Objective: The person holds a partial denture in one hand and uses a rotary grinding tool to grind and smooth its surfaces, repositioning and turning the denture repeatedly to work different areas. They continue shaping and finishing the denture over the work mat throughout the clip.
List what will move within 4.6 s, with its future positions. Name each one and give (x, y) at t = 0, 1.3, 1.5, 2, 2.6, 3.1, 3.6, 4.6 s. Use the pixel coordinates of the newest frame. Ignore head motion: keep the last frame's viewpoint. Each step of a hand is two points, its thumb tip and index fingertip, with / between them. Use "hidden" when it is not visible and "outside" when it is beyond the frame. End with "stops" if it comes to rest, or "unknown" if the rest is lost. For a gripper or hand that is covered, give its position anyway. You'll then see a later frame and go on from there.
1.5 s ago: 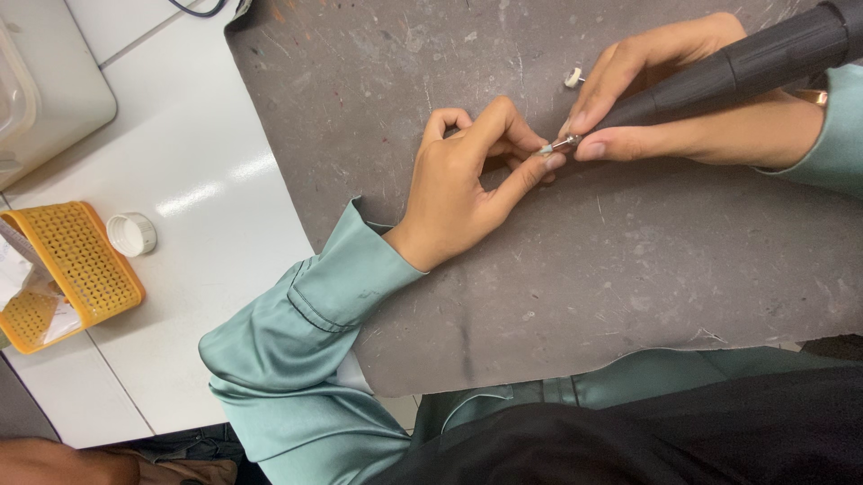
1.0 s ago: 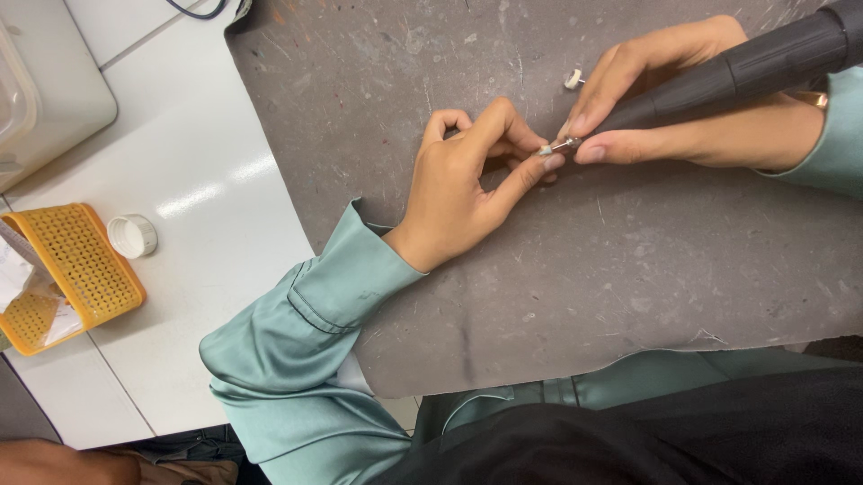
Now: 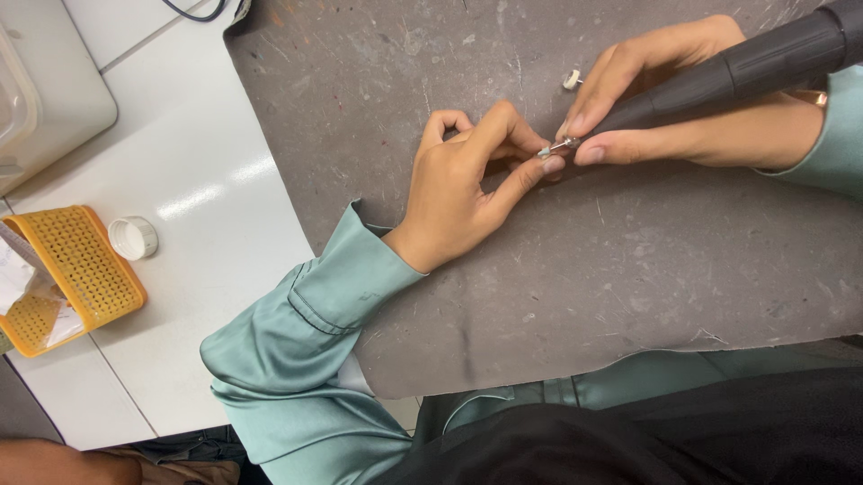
dark gray rotary grinding tool: (728, 77) (727, 69) (727, 69) (728, 60) (728, 46) (734, 42) (752, 69) (756, 227)
ivory partial denture: (546, 148) hidden hidden (543, 137) (537, 123) (541, 132) (557, 144) (569, 150)
left hand: (552, 167)/(529, 157) (547, 162)/(532, 155) (545, 162)/(532, 151) (544, 157)/(536, 142) (520, 130)/(511, 105) (539, 154)/(521, 111) (551, 158)/(549, 135) (559, 157)/(562, 135)
right hand: (592, 150)/(586, 134) (591, 148)/(587, 134) (593, 144)/(588, 128) (592, 127)/(585, 114) (601, 100)/(592, 90) (618, 82)/(595, 86) (629, 138)/(614, 120) (613, 196)/(633, 183)

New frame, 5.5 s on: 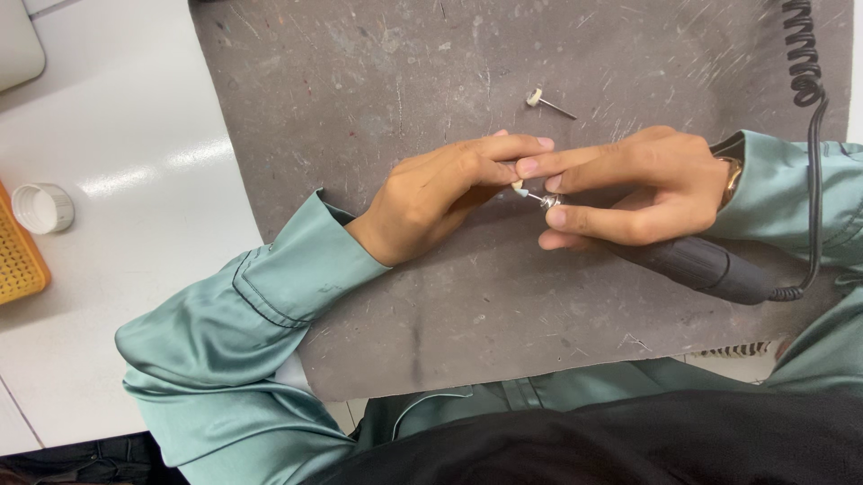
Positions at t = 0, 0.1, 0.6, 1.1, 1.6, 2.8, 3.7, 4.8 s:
dark gray rotary grinding tool: (669, 255) (669, 259) (667, 256) (660, 254) (659, 254) (684, 224) (677, 222) (678, 231)
ivory partial denture: (518, 183) (516, 186) (512, 188) (507, 188) (507, 189) (532, 158) (514, 129) (502, 141)
left hand: (508, 186)/(516, 172) (509, 188)/(514, 175) (505, 190)/(506, 179) (500, 188)/(494, 177) (503, 188)/(495, 179) (521, 169)/(516, 146) (512, 146)/(497, 116) (516, 162)/(505, 135)
right hand: (546, 229)/(563, 217) (546, 232)/(563, 221) (546, 228)/(553, 218) (537, 228)/(545, 216) (542, 233)/(545, 217) (579, 247)/(568, 199) (579, 241)/(569, 191) (560, 235)/(562, 204)

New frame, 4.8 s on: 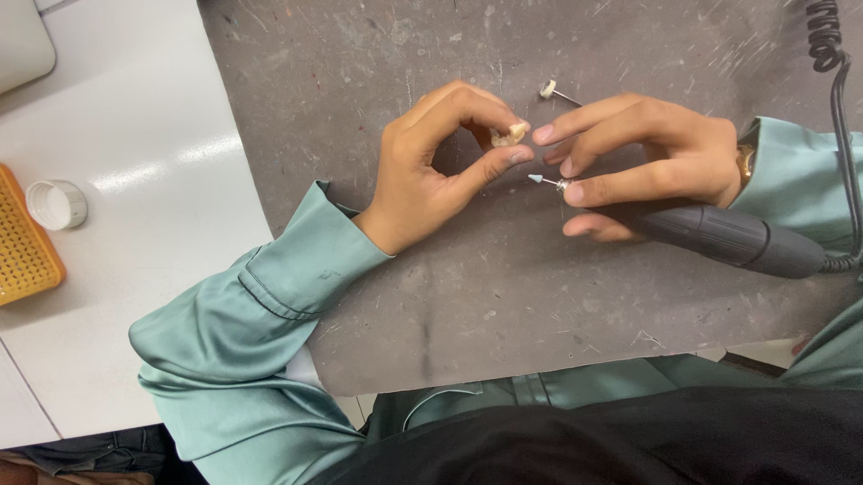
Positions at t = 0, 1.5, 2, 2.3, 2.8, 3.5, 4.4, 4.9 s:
dark gray rotary grinding tool: (693, 226) (709, 210) (696, 216) (691, 217) (683, 224) (689, 220) (701, 201) (695, 207)
ivory partial denture: (512, 133) (534, 156) (530, 160) (526, 161) (524, 164) (530, 151) (542, 134) (539, 137)
left hand: (527, 155)/(516, 127) (542, 183)/(520, 167) (541, 189)/(513, 173) (538, 189)/(507, 172) (536, 191)/(505, 174) (536, 180)/(516, 163) (534, 161)/(529, 151) (532, 161)/(529, 154)
right hand: (571, 229)/(573, 199) (580, 195)/(586, 168) (568, 204)/(576, 178) (562, 205)/(572, 183) (559, 208)/(566, 189) (565, 214)/(572, 187) (578, 185)/(586, 156) (569, 192)/(579, 162)

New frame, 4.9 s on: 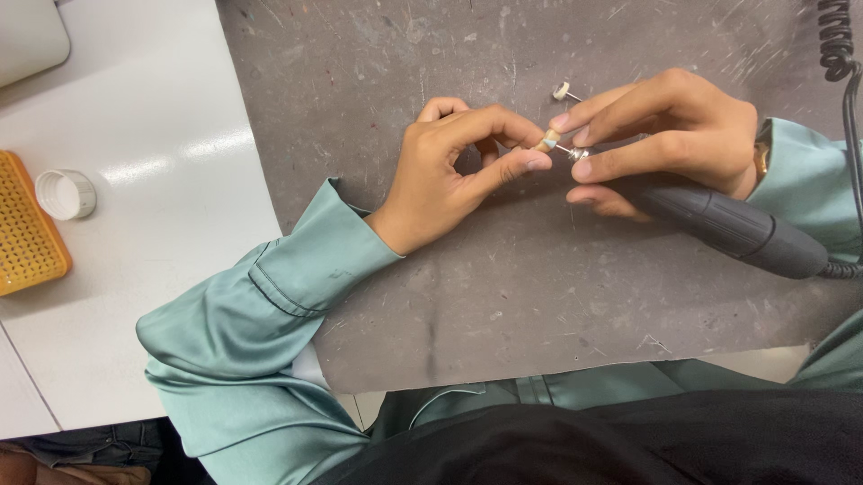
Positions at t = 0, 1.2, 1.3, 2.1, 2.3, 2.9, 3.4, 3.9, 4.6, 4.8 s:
dark gray rotary grinding tool: (701, 213) (693, 220) (693, 221) (699, 215) (702, 214) (707, 203) (709, 197) (706, 200) (699, 208) (698, 208)
right hand: (575, 196)/(586, 166) (567, 198)/(580, 177) (567, 200)/(579, 179) (574, 198)/(585, 171) (577, 194)/(590, 166) (582, 193)/(598, 151) (583, 193)/(598, 146) (578, 199)/(590, 153) (579, 211)/(587, 165) (578, 211)/(586, 164)

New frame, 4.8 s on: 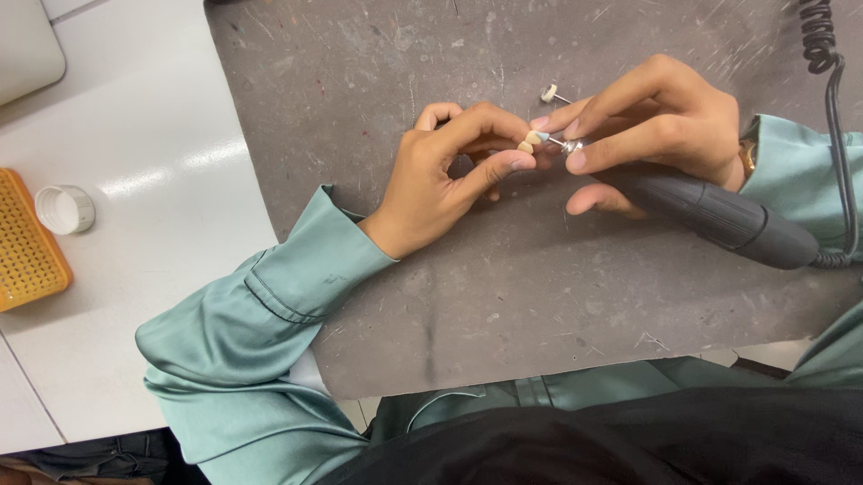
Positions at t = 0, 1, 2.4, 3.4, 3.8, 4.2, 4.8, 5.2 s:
dark gray rotary grinding tool: (693, 203) (699, 200) (688, 213) (677, 214) (686, 208) (691, 197) (687, 201) (684, 202)
ivory partial denture: (530, 141) (544, 129) (536, 132) (534, 136) (533, 123) (539, 115) (539, 124) (537, 126)
left hand: (522, 167)/(522, 153) (536, 157)/(535, 140) (526, 158)/(536, 145) (527, 160)/(528, 145) (527, 146)/(535, 128) (527, 138)/(544, 115) (527, 144)/(544, 126) (522, 144)/(536, 132)
right hand: (574, 210)/(580, 163) (581, 199)/(592, 156) (570, 219)/(572, 174) (557, 212)/(561, 173) (563, 202)/(569, 164) (573, 196)/(576, 155) (571, 202)/(573, 158) (563, 202)/(568, 159)

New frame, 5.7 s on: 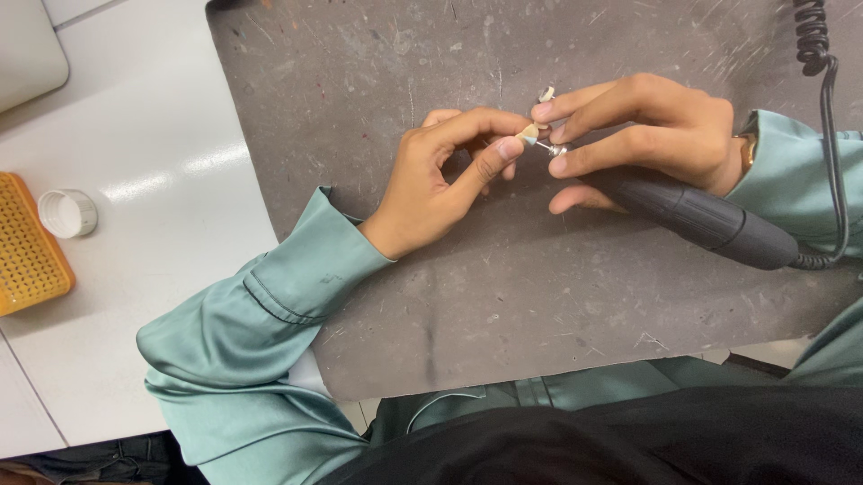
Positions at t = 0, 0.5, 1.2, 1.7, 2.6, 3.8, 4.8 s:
dark gray rotary grinding tool: (677, 206) (686, 202) (700, 195) (703, 187) (702, 187) (691, 198) (701, 195)
left hand: (516, 145)/(532, 135) (513, 142)/(529, 138) (521, 140)/(533, 151) (525, 139)/(529, 138) (521, 140)/(527, 139) (515, 137)/(516, 144) (521, 130)/(534, 137)
right hand: (555, 205)/(558, 165) (563, 208)/(568, 164) (578, 212)/(580, 167) (579, 200)/(581, 154) (579, 201)/(579, 153) (567, 209)/(565, 164) (577, 211)/(572, 165)

